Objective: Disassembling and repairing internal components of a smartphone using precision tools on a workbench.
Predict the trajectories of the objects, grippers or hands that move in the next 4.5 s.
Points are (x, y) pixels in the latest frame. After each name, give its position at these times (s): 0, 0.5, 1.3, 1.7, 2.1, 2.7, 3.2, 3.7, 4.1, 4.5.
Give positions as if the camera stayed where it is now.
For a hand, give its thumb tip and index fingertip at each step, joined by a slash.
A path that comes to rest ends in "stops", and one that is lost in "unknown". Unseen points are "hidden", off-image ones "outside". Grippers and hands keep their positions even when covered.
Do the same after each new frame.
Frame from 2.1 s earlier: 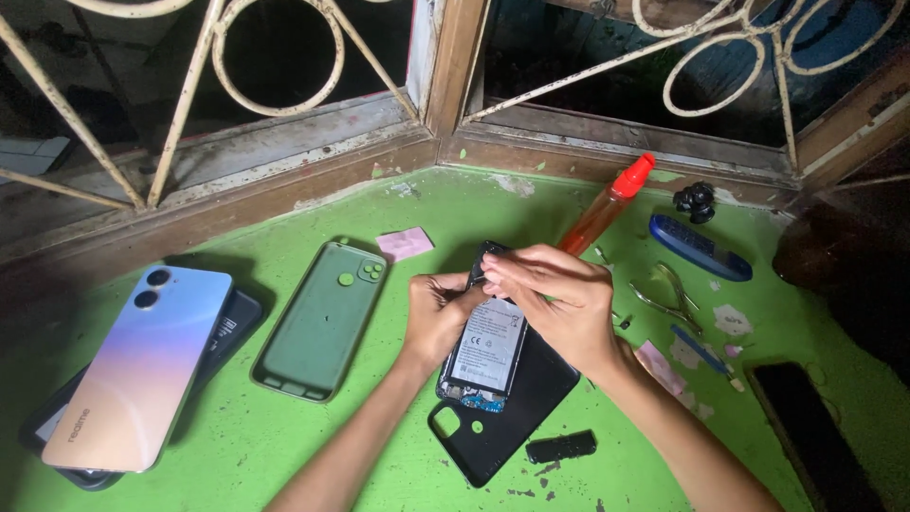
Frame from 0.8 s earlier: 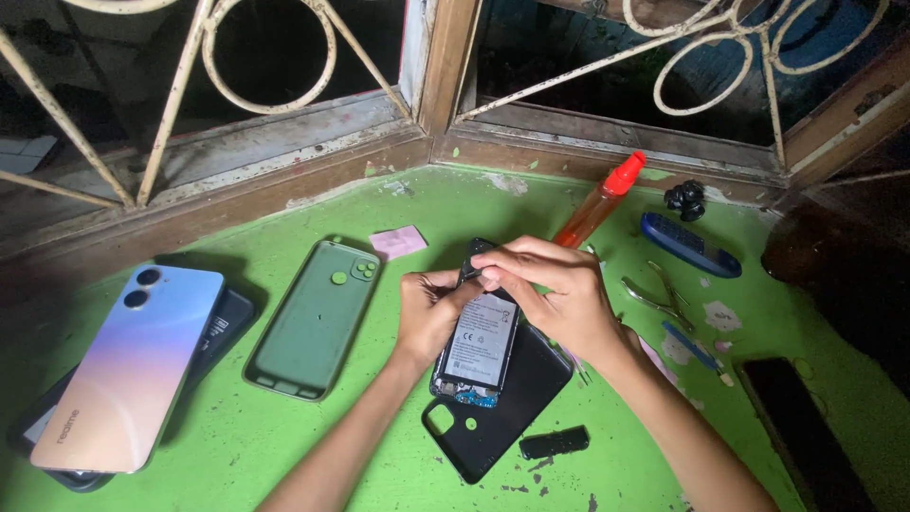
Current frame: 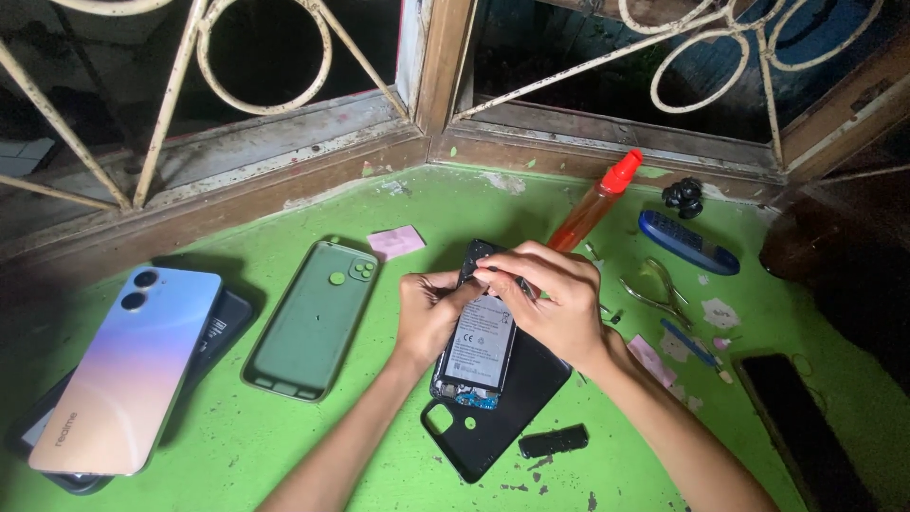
small precision screwdriver: (509, 280) (510, 281) (479, 267) (477, 273) (487, 274) (502, 277) (514, 279) (515, 278) (514, 276) hidden
right hand: (487, 268)/(480, 265) (485, 269)/(491, 268) (513, 268)/(476, 244) (507, 269)/(478, 260) (495, 273)/(477, 264) (488, 272)/(477, 264) (493, 263)/(485, 262) (492, 266)/(488, 264) (488, 266)/(491, 261) (486, 271)/(491, 271)

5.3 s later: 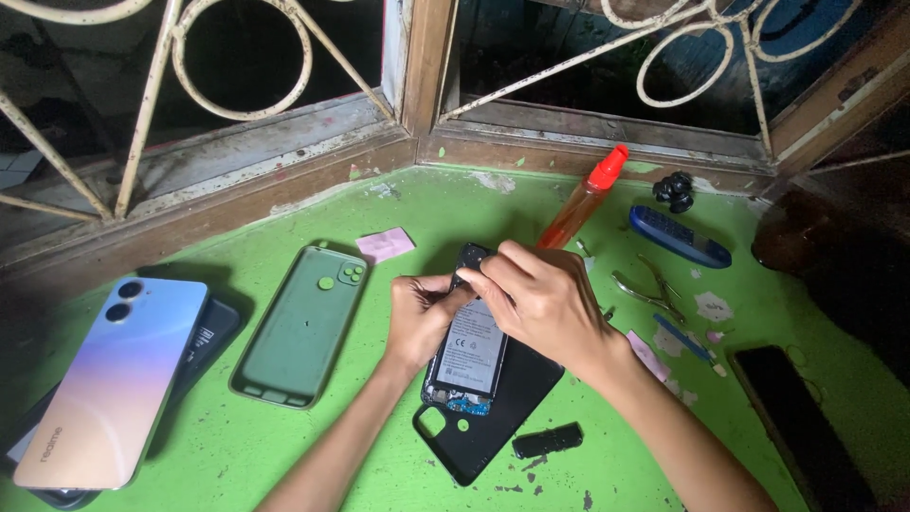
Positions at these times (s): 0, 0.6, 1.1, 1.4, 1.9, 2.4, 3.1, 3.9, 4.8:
small precision screwdriver: hidden hidden (470, 267) (471, 270) hidden hidden (501, 275) (476, 273) (499, 281)
left hand: (466, 294)/(475, 301) (469, 291)/(484, 288) (470, 292)/(480, 291) (475, 289)/(480, 288) (473, 289)/(480, 291) (476, 288)/(482, 289) (472, 291)/(478, 294) (479, 283)/(483, 282) (476, 289)/(481, 286)
right hand: (467, 275)/(486, 284) (464, 278)/(489, 296) (483, 269)/(462, 229) (496, 256)/(465, 238) (478, 267)/(454, 255) (480, 264)/(467, 258) (476, 270)/(475, 267) (485, 260)/(462, 244) (470, 274)/(473, 273)

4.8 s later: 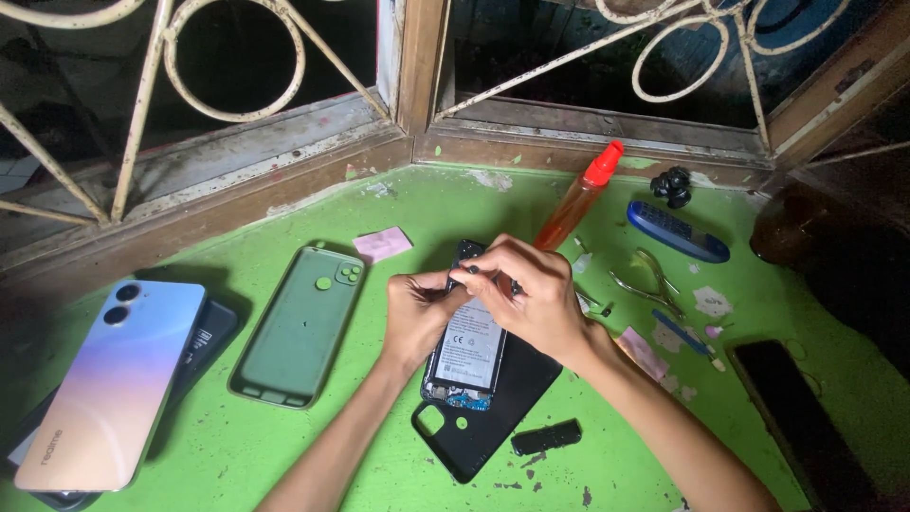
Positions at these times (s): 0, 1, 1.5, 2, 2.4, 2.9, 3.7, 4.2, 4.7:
opened black smartphone with exposed battery: (469, 330) (458, 308) (461, 294) (487, 305) (475, 283) (486, 292) stops
small black plastic cover strip: (546, 437) (546, 437) (548, 437) (518, 366) (499, 341) (508, 344) (509, 350) stops
small precision screwdriver: (495, 279) hidden hidden hidden (578, 323) (584, 332) hidden hidden hidden
left hand: (473, 287)/(477, 284) (437, 267)/(450, 270) (428, 258)/(470, 263) (488, 325)/(457, 274) (484, 301)/(448, 256) (486, 339)/(457, 262) (479, 330)/(456, 261) stops
right hand: (466, 272)/(469, 270) (576, 435)/(572, 394) (570, 455)/(565, 431) (559, 375)/(555, 363) (533, 347)/(534, 326) (536, 340)/(538, 329) (536, 358)/(534, 345) stops

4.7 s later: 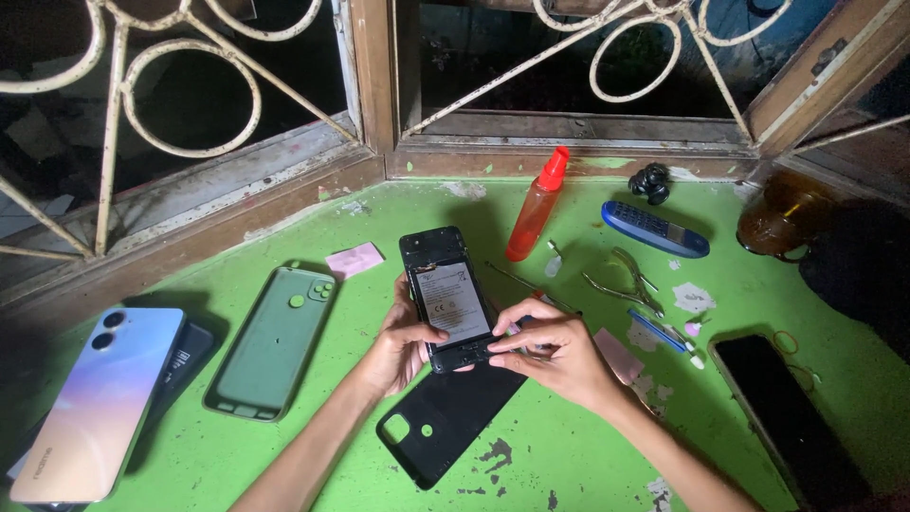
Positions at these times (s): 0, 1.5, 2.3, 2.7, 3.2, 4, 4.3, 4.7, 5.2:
opened black smartphone with exposed battery: (446, 300) (453, 303) (463, 306) (463, 306) (466, 302) (471, 300) (473, 294) (479, 291) (484, 288)
small black plastic cover strip: (464, 356) (471, 358) (478, 366) (482, 366) (485, 365) (475, 371) (477, 362) (485, 361) (490, 359)
left hand: (441, 337)/(423, 271) (461, 368)/(433, 276) (464, 377)/(443, 276) (471, 398)/(451, 277) (475, 396)/(453, 277) (465, 379)/(455, 274) (465, 374)/(460, 274) (466, 371)/(465, 282) (469, 370)/(469, 280)
right hand: (490, 362)/(488, 352) (503, 360)/(496, 324) (502, 368)/(504, 328) (508, 370)/(509, 327) (501, 364)/(508, 337) (481, 371)/(496, 365) (482, 365)/(499, 356) (495, 382)/(496, 353) (502, 381)/(501, 344)

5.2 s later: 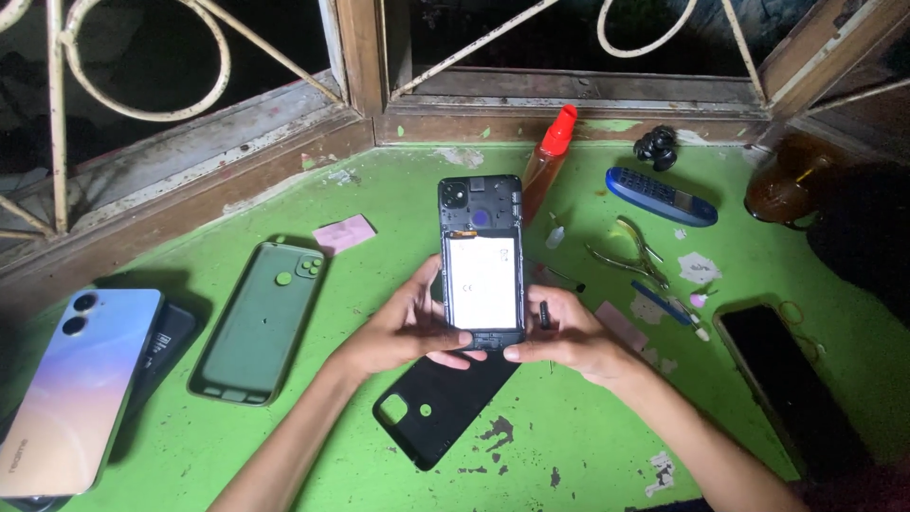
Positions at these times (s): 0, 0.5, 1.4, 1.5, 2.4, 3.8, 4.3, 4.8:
opened black smartphone with exposed battery: (482, 263) (483, 260) (481, 258) (481, 257) (472, 261) (452, 245) (466, 242) (475, 242)
small black plastic cover strip: (489, 338) (490, 338) (490, 336) (490, 336) (484, 334) (480, 304) (491, 301) (501, 301)
left hand: (467, 351)/(466, 255) (466, 349)/(465, 250) (471, 356)/(472, 254) (469, 355)/(471, 253) (467, 351)/(480, 290) (463, 324)/(464, 275) (443, 279)/(474, 285) (458, 247)/(497, 289)
right hand: (502, 361)/(501, 322) (498, 349)/(500, 322) (502, 343)/(510, 321) (503, 343)/(508, 320) (498, 336)/(500, 317) (287, 313)/(288, 324) (293, 322)/(289, 321) (302, 321)/(316, 329)

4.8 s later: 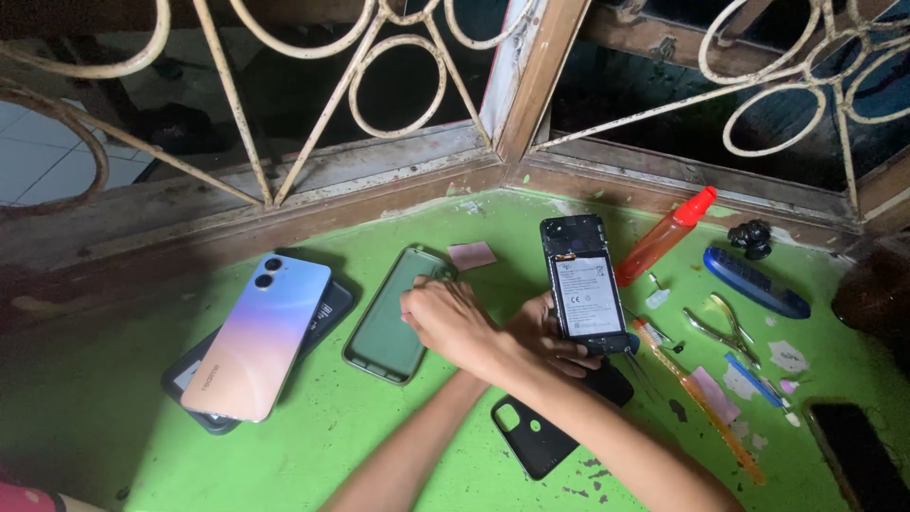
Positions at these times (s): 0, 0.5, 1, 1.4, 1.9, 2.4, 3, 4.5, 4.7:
small black plastic cover strip: (599, 344) (608, 342) (594, 333) (592, 332) stops
left hand: (567, 287)/(595, 333) (590, 358)/(597, 325) (598, 346)/(587, 307) stops
right hand: (416, 323)/(426, 332) (479, 332)/(485, 322) (608, 343)/(604, 340) (604, 345)/(601, 347) (604, 347)/(601, 341) (602, 345)/(602, 338) (601, 347)/(601, 339) (603, 342)/(599, 335) (607, 339)/(601, 332)

